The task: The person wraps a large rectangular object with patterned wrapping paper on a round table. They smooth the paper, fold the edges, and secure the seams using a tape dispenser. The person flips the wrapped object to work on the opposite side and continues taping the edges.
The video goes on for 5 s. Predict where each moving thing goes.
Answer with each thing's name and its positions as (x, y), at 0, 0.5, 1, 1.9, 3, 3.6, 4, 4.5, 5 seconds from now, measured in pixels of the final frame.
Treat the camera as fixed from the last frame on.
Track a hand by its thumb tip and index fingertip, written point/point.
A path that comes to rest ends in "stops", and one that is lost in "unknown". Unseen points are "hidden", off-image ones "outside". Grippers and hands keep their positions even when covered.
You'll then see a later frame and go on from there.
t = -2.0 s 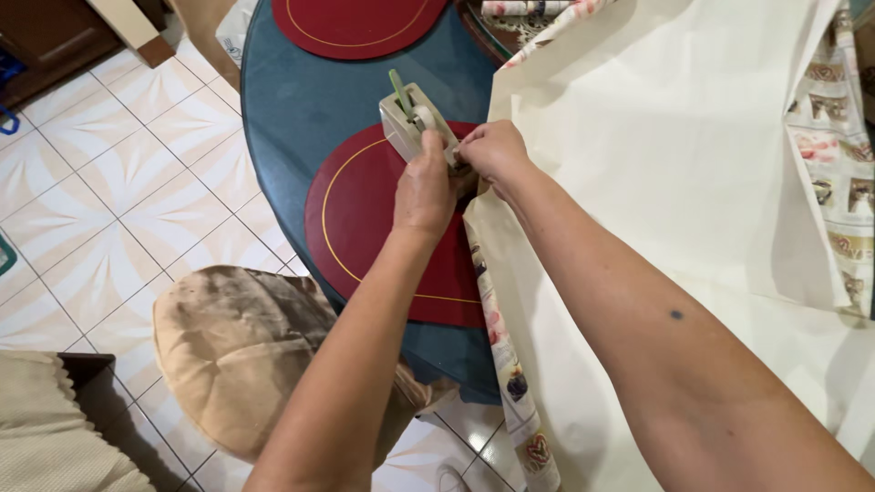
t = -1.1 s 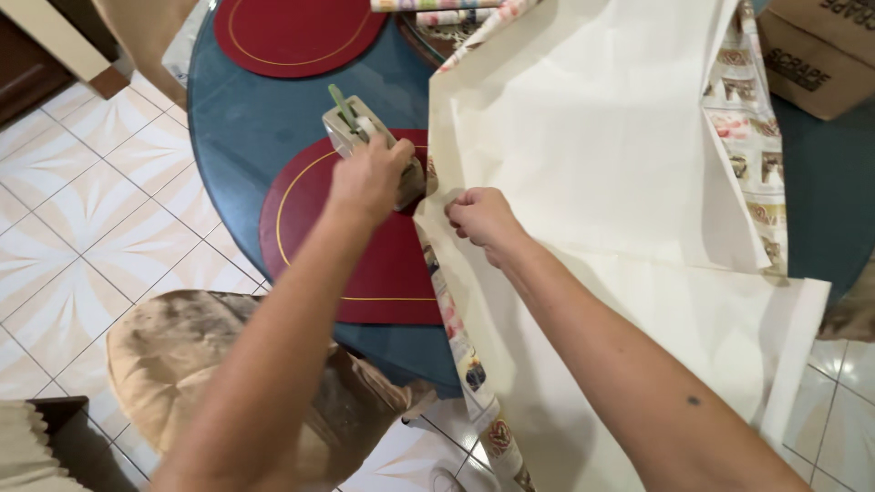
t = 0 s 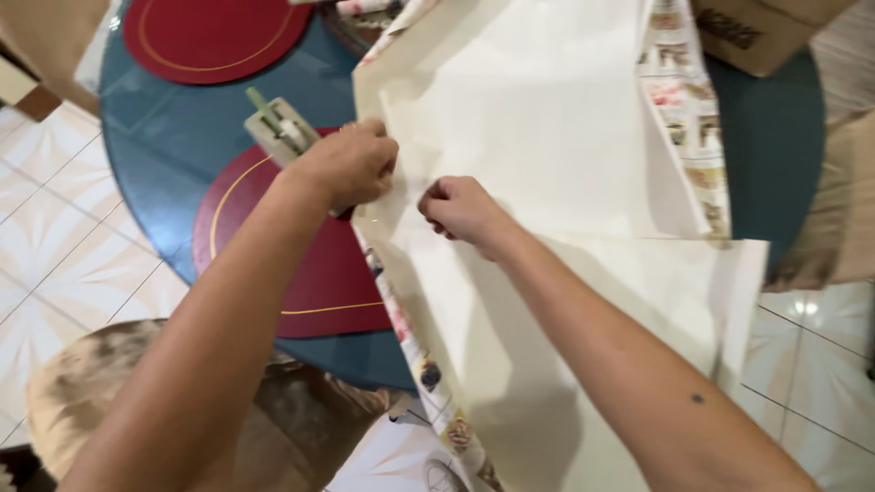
large patterned wrapping paper with white back: (547, 235) (547, 235) (547, 235) (547, 235) (560, 240) (561, 238) (533, 203) (493, 215) (483, 214)
left hand: (385, 177)/(385, 172) (597, 243)/(587, 243) (612, 246)/(584, 234) (614, 248)/(585, 231) (407, 232)/(406, 208) (399, 203)/(373, 161) (387, 172)/(368, 121) (605, 260)/(595, 225) (612, 250)/(608, 215)
right hand: (427, 207)/(424, 214) (645, 241)/(645, 246) (656, 236)/(648, 239) (654, 248)/(665, 237) (678, 231)/(675, 211) (699, 229)/(722, 188) (683, 187)/(705, 134) (664, 206)/(678, 148) (675, 227)/(725, 158)

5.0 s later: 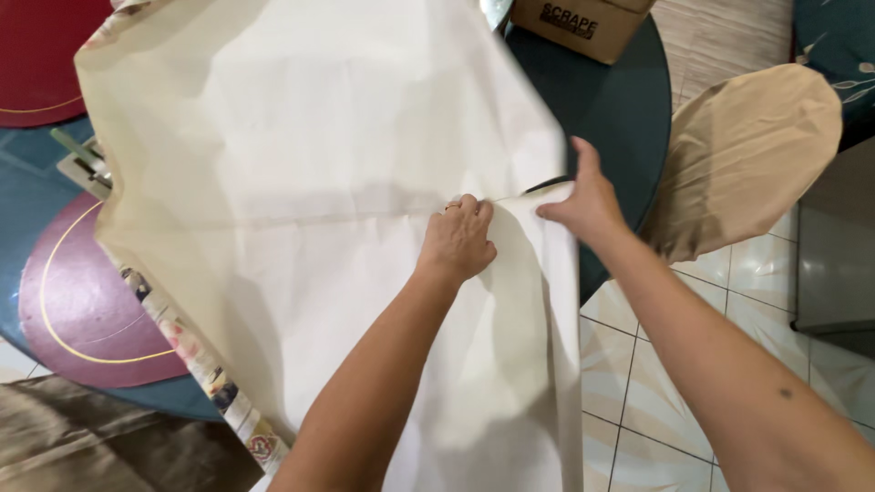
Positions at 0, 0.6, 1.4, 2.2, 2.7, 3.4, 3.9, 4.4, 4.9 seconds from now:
large patterned wrapping paper with white back: (342, 219) (327, 226) (316, 232) (304, 233) (309, 225) (314, 225) (318, 230) stops
left hand: (487, 243)/(481, 209) (502, 258)/(500, 206) (494, 231)/(497, 216) (497, 208)/(500, 196) (506, 206)/(491, 196) (517, 206)/(509, 171) (520, 202)/(519, 172) (518, 202)/(516, 172) (479, 242)/(486, 213)
right hand: (539, 215)/(576, 145) (491, 185)/(498, 146) (566, 194)/(548, 160) (527, 194)/(518, 193) (524, 211)/(531, 212) (526, 207)/(526, 183) (564, 201)/(567, 193) (572, 185)/(581, 183) (569, 185)/(579, 181)

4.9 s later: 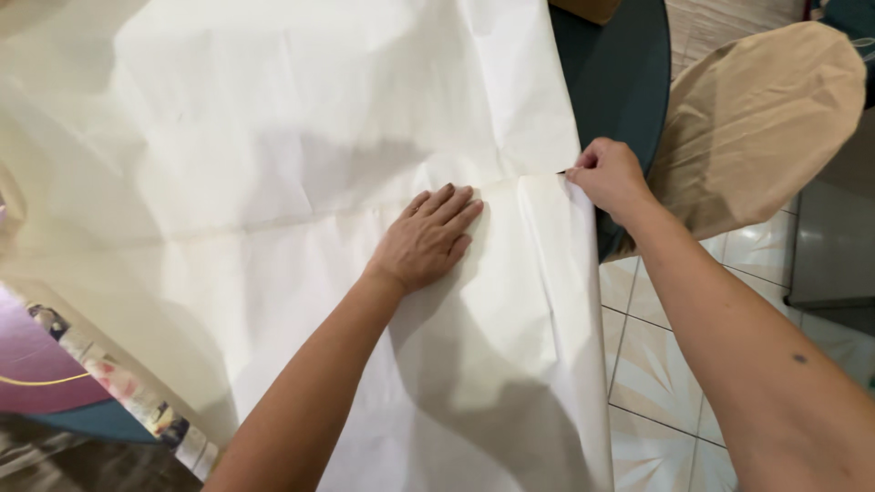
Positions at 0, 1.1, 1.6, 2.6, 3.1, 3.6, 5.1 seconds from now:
large patterned wrapping paper with white back: (294, 223) (288, 224) (274, 215) (291, 207) stops
left hand: (467, 236)/(476, 203) (477, 240)/(468, 198) (479, 246)/(475, 205) (95, 215)/(57, 178) (87, 220)/(58, 215) (38, 262)/(15, 251) outside
right hand: (568, 174)/(579, 170) (544, 143)/(553, 143) (525, 111)/(531, 97) (70, 171)/(72, 165) (25, 166)/(28, 161) (59, 218)/(71, 213) (86, 329)/(105, 331)

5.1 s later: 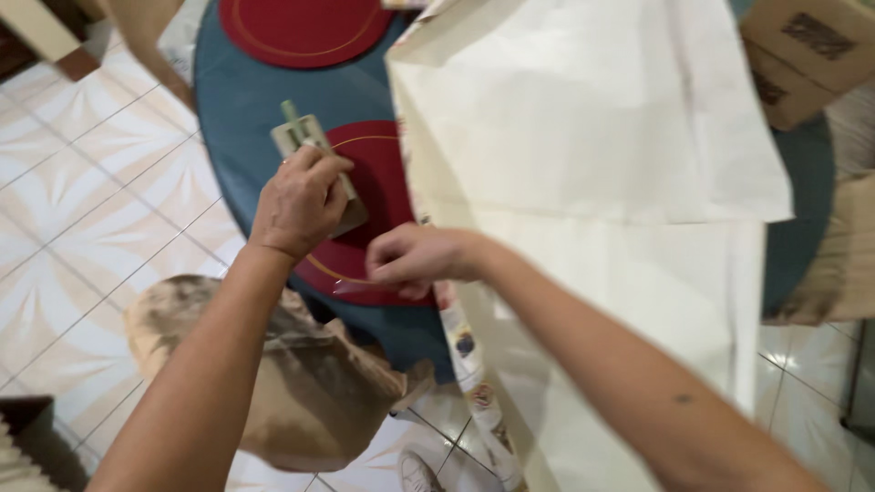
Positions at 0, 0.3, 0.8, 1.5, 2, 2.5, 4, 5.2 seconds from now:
beige tape dispenser: (314, 167) (328, 188) stops
strip of clear tape: (351, 286) (600, 205) (678, 225) (667, 221) (644, 222) hidden hidden hidden
left hand: (341, 182)/(351, 168) (517, 208)/(522, 200) (653, 274)/(651, 254) (642, 269)/(648, 248) (648, 269)/(649, 223) (678, 273)/(648, 227) (653, 272)/(677, 217) (696, 261)/(710, 225)
right hand: (383, 280)/(390, 285) (613, 207)/(619, 215) (678, 214)/(681, 220) (669, 213)/(672, 220) (657, 217)/(656, 216) (669, 226)/(682, 216) (734, 239)/(735, 233) (739, 234)/(732, 228)

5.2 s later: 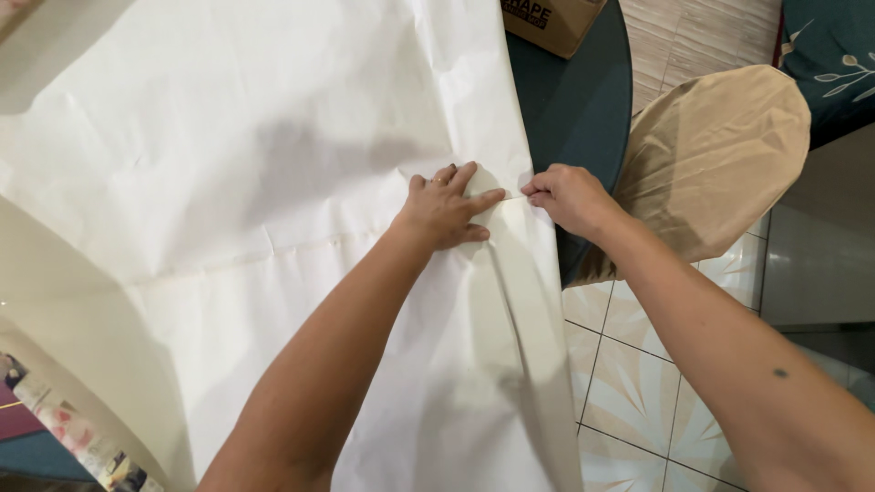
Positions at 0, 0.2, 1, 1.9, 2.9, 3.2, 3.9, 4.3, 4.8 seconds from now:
large patterned wrapping paper with white back: (273, 253) (272, 256) (280, 243) (272, 245) (266, 246) (267, 253) (257, 260) (252, 257) (290, 253)
left hand: (491, 239)/(502, 195) (494, 233)/(494, 187) (503, 231)/(489, 174) (469, 260)/(473, 225) (444, 244)/(435, 212) (443, 239)/(444, 214) (474, 241)/(466, 204) (487, 254)/(472, 205) (428, 234)/(425, 223)
right hand: (531, 199)/(526, 192) (532, 199)/(527, 190) (533, 190)/(534, 192) (531, 194)/(543, 188) (529, 190)/(544, 187) (531, 190)/(549, 185) (525, 187)/(541, 179) (500, 191)/(507, 189) (488, 198)/(519, 179)

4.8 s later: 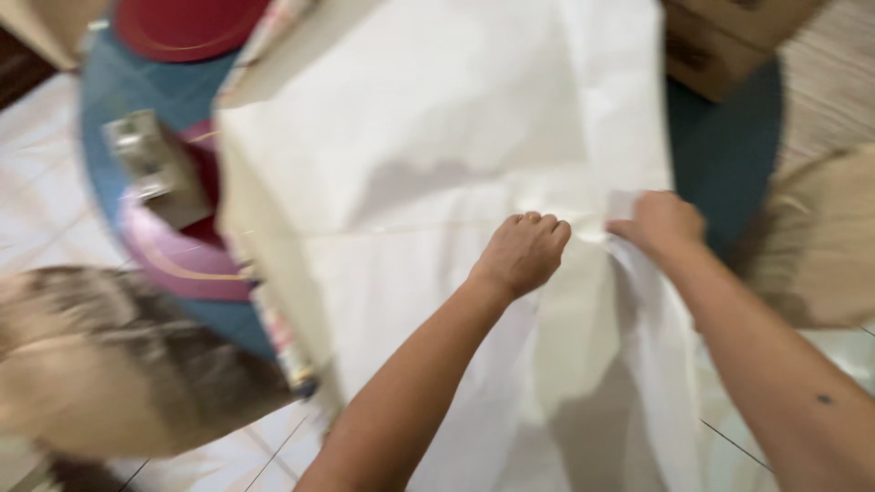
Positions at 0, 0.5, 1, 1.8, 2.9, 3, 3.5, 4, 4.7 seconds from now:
beige tape dispenser: (157, 169) (157, 169) (157, 169) (154, 150) (793, 129) (783, 156) (729, 168) (721, 171) (721, 171)
large patterned wrapping paper with white back: (451, 230) (501, 232) (462, 236) (462, 236) (462, 236) (462, 236) (454, 238) (441, 245) (433, 245)
left hand: (551, 248)/(549, 237) (380, 187)/(374, 192) (389, 197)/(387, 201) (236, 180)/(186, 178) (663, 182)/(657, 134) (631, 222)/(628, 190) (603, 270)/(600, 230) (594, 276)/(598, 227) (598, 288)/(603, 229)
right hand: (608, 230)/(644, 220) (611, 224)/(641, 221) (491, 171)/(493, 156) (273, 209)/(273, 202) (797, 150)/(774, 151) (783, 174)/(766, 174) (741, 190)/(723, 196) (626, 258)/(638, 257) (651, 256)/(650, 261)

